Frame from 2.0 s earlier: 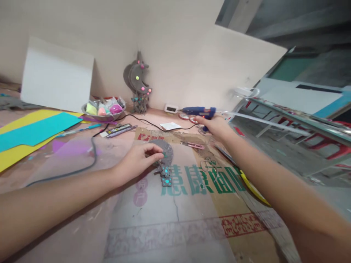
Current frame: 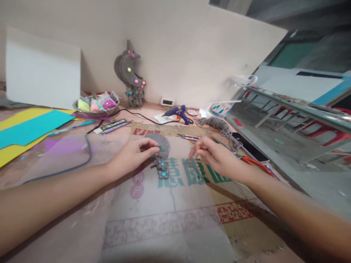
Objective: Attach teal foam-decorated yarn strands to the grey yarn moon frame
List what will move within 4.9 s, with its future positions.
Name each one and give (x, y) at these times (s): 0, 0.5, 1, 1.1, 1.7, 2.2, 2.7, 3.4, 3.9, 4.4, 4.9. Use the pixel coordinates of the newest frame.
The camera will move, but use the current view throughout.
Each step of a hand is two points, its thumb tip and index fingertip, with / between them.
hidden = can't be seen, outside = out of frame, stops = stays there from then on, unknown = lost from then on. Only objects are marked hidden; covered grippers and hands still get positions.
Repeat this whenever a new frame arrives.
small pink thread snips: (189, 137) (189, 137) (189, 137) (189, 137) (189, 137) (189, 137) (189, 137) (189, 137) (188, 137) (190, 131) (176, 154)
right hand: (196, 152)/(196, 155) (174, 149)/(171, 151) (169, 152)/(168, 154) (168, 153)/(168, 154) (169, 154)/(165, 156) (167, 155)/(165, 145) (170, 153)/(166, 152) (170, 154)/(166, 146) (188, 137)/(187, 136) (191, 130)/(189, 131) (178, 157)/(168, 149)

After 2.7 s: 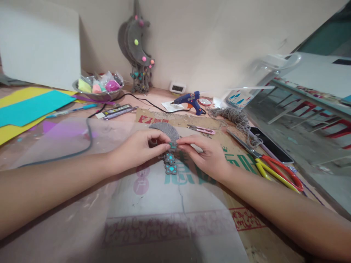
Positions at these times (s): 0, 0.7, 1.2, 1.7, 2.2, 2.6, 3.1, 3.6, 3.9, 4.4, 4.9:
small pink thread snips: (202, 130) (202, 130) (200, 129) (203, 122) (188, 148) (190, 148) (187, 149) (187, 148) (186, 150) (189, 148) (186, 150)
right hand: (180, 145)/(176, 144) (180, 147)/(176, 137) (200, 129)/(198, 127) (206, 121)/(202, 122) (190, 151)/(179, 141) stops

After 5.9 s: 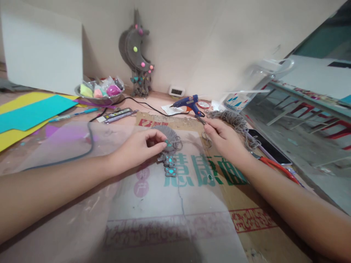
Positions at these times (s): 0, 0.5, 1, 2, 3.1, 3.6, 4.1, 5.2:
small pink thread snips: (206, 125) (186, 148) (184, 148) (184, 149) (186, 148) (184, 150) (185, 150) (196, 146)
left hand: (165, 144)/(165, 144) (167, 145)/(167, 147) (166, 147)/(167, 148) (168, 148)/(167, 149) (167, 145)/(167, 146) (169, 149)/(168, 151) (169, 150)/(168, 152) (168, 147)/(167, 149)
right hand: (205, 126)/(197, 119) (186, 151)/(182, 140) (186, 150)/(179, 143) (185, 151)/(179, 144) (188, 152)/(183, 142) (186, 152)/(179, 144) (186, 152)/(178, 146) (193, 151)/(188, 140)

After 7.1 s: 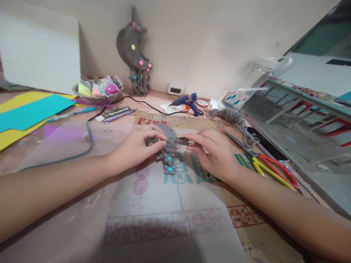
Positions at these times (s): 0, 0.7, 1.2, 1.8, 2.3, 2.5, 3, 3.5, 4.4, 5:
small pink thread snips: (189, 142) (183, 146) (184, 146) (186, 144) (184, 147) (183, 147) (177, 148) (189, 142) (197, 129) (194, 155)
left hand: (166, 141)/(167, 144) (167, 142)/(167, 145) (168, 143)/(167, 147) (166, 141)/(166, 145) (167, 143)/(172, 135) (167, 140)/(170, 139) (164, 144)/(164, 146) (144, 121)/(148, 111) (167, 143)/(165, 143) (172, 154)/(173, 149)
right hand: (189, 145)/(184, 136) (185, 148)/(179, 140) (185, 148)/(179, 141) (186, 148)/(179, 139) (184, 149)/(178, 140) (184, 149)/(177, 141) (183, 152)/(175, 142) (186, 145)/(182, 135) (197, 133)/(192, 124) (183, 154)/(177, 153)

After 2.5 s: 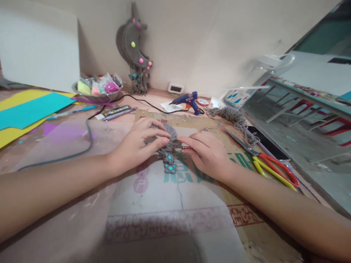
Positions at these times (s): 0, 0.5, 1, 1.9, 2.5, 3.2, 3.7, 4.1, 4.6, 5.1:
small pink thread snips: (184, 145) (178, 147) (189, 141) (198, 127) (194, 154) (196, 155) (197, 148) (192, 148) stops
left hand: (167, 138)/(171, 137) (164, 143)/(165, 145) (145, 119)/(149, 109) (167, 142)/(166, 141) (172, 153)/(174, 147) (159, 127)/(156, 130) (160, 126)/(159, 141) (165, 130)/(162, 134) (159, 130)/(160, 132) (165, 118)/(163, 122)
right hand: (184, 148)/(178, 139) (183, 151)/(176, 141) (187, 143)/(183, 133) (198, 132)/(192, 123) (184, 153)/(178, 152) (186, 155)/(180, 152) (186, 148)/(183, 147) (181, 148)/(180, 149) stops

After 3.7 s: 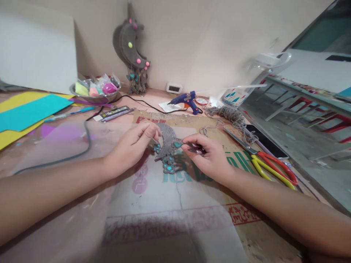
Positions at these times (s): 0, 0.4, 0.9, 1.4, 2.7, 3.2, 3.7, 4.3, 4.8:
left hand: (157, 126)/(158, 141) (163, 131)/(160, 135) (157, 130)/(159, 132) (163, 118)/(161, 122) (170, 127)/(166, 133) (173, 146)/(171, 150) (173, 150)/(172, 152) (174, 149)/(174, 149) (174, 149)/(174, 139)

